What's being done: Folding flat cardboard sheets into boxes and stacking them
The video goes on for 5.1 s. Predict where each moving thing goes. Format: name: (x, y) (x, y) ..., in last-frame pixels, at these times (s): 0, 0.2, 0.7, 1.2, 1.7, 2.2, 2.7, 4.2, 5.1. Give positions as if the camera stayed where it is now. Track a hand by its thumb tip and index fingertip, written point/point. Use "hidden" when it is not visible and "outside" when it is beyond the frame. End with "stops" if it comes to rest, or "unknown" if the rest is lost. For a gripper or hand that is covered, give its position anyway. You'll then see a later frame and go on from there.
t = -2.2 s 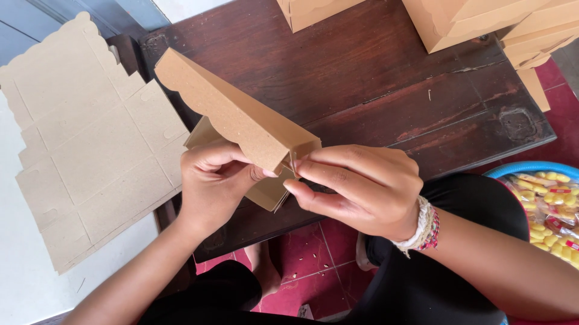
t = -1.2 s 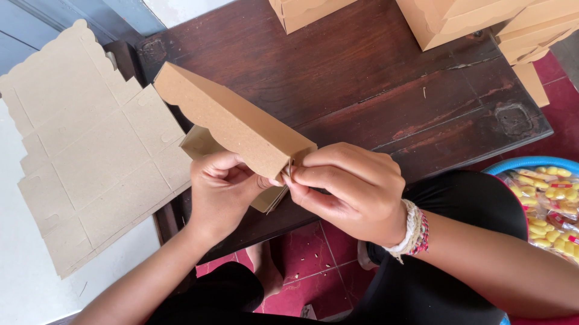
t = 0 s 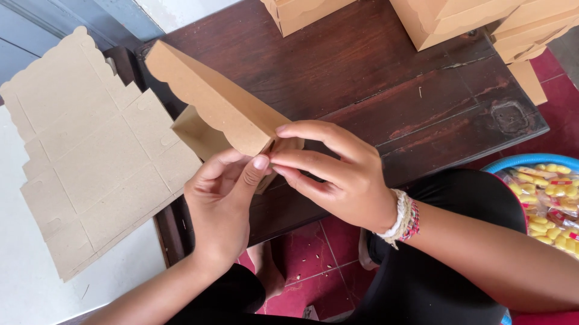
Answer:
brown cardboard box with scalloped lid: (226, 113) (224, 112) (229, 120) (239, 101) (255, 112) (259, 129) (261, 132) (259, 134) (266, 129)
left hand: (265, 162)/(262, 159) (257, 165)/(252, 157) (264, 154)/(211, 134) (199, 107)/(166, 80) (188, 110)/(194, 98) (195, 124)/(199, 103) (210, 144)/(205, 111) (218, 175)/(217, 121) (277, 193)/(240, 136)
right hand: (280, 158)/(271, 154) (273, 165)/(284, 136) (279, 147)/(287, 114) (309, 94)/(301, 51) (322, 66)/(317, 44) (327, 107)/(290, 86) (331, 133)/(294, 99) (322, 167)/(284, 115) (322, 140)/(291, 85)

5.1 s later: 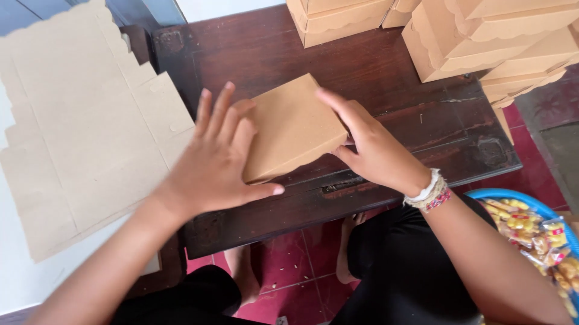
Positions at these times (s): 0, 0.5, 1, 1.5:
brown cardboard box with scalloped lid: (285, 128) (290, 116) (287, 116) (278, 119)
left hand: (287, 190)/(255, 132) (274, 171)/(285, 102) (285, 168)/(303, 116) (294, 171)/(298, 121)
right hand: (334, 147)/(318, 91) (329, 137)/(338, 123) (341, 136)/(353, 115) (328, 157)/(318, 107)

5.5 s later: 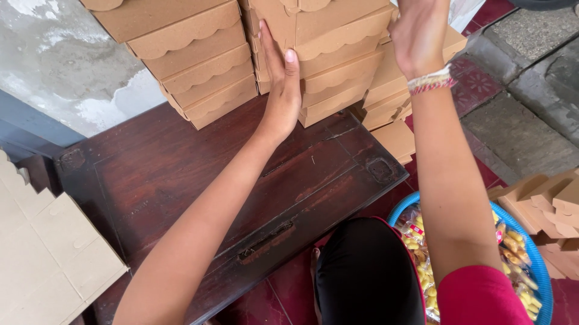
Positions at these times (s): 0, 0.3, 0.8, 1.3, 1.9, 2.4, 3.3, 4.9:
flat die-cut cardboard sheet: (38, 248) (38, 248) (38, 248) (38, 248) outside outside outside hidden
left hand: (289, 52)/(260, 22) (290, 55)/(261, 25) (275, 103)/(242, 67) (110, 304)/(84, 251) (67, 319)/(52, 280) (56, 315)/(52, 281) (63, 322)/(36, 291) unknown
right hand: outside (403, 34)/(376, 23) (411, 46)/(391, 40) (387, 55)/(379, 59) (386, 66)/(379, 63) (386, 66)/(379, 64) (386, 65)/(378, 66) (146, 198)/(123, 186)

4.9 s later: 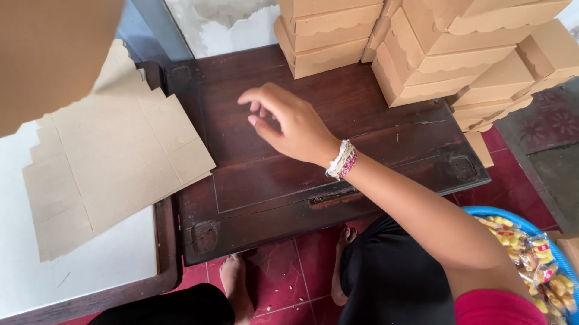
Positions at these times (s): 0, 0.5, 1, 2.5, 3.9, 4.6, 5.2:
flat die-cut cardboard sheet: hidden (149, 83) (273, 43) (203, 130) (210, 118) stops
right hand: (254, 118)/(243, 100) (294, 94)/(344, 38) (488, 101)/(546, 99) (251, 215)/(262, 222) (281, 186)/(291, 189) (280, 190)/(290, 165) (297, 191)/(304, 165)

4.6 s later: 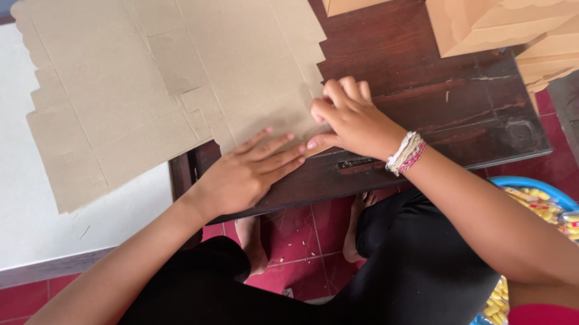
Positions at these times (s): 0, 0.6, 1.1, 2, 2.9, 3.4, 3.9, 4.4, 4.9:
flat die-cut cardboard sheet: (242, 59) (242, 58) (241, 60) (242, 66) (245, 69) (242, 69) (240, 62) (243, 65) (251, 70)
left hand: (277, 176)/(304, 161) (291, 194)/(304, 158) (292, 188)/(303, 163) (290, 188)/(292, 145) (292, 190)/(279, 158) (293, 187)/(288, 142) (293, 188)/(292, 143) (287, 182)/(287, 142) (288, 186)/(315, 176)
right hand: (311, 148)/(325, 121) (331, 151)/(340, 122) (313, 159)/(320, 117) (292, 166)/(295, 126) (263, 162)/(269, 137) (285, 167)/(302, 119) (304, 159)/(323, 113) (339, 137)/(345, 104) (376, 122)/(366, 109)

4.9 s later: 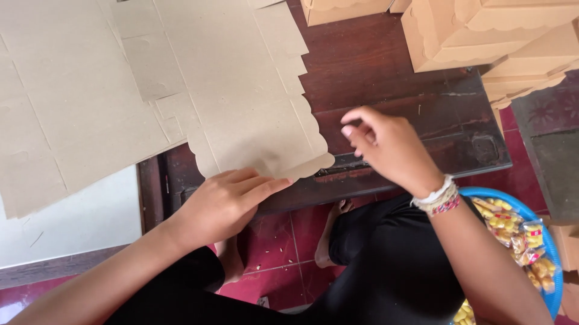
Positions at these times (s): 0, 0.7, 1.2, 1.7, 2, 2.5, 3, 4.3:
flat die-cut cardboard sheet: (224, 72) (223, 79) (222, 82) (221, 83) (222, 80) (221, 79) (220, 84) (218, 75)
left hand: (260, 193)/(288, 183) (259, 188)/(286, 173) (261, 187)/(287, 173) (267, 185)/(291, 162) (291, 198)/(303, 168) (291, 198)/(302, 166) (290, 195)/(304, 162) (291, 196)/(304, 161)
right hand: (351, 131)/(341, 118) (329, 163)/(325, 142) (321, 160)/(311, 154) (315, 162)/(309, 157) (313, 163)/(312, 158) (321, 164)/(324, 138) (309, 155)/(322, 129) (306, 156)/(316, 130)

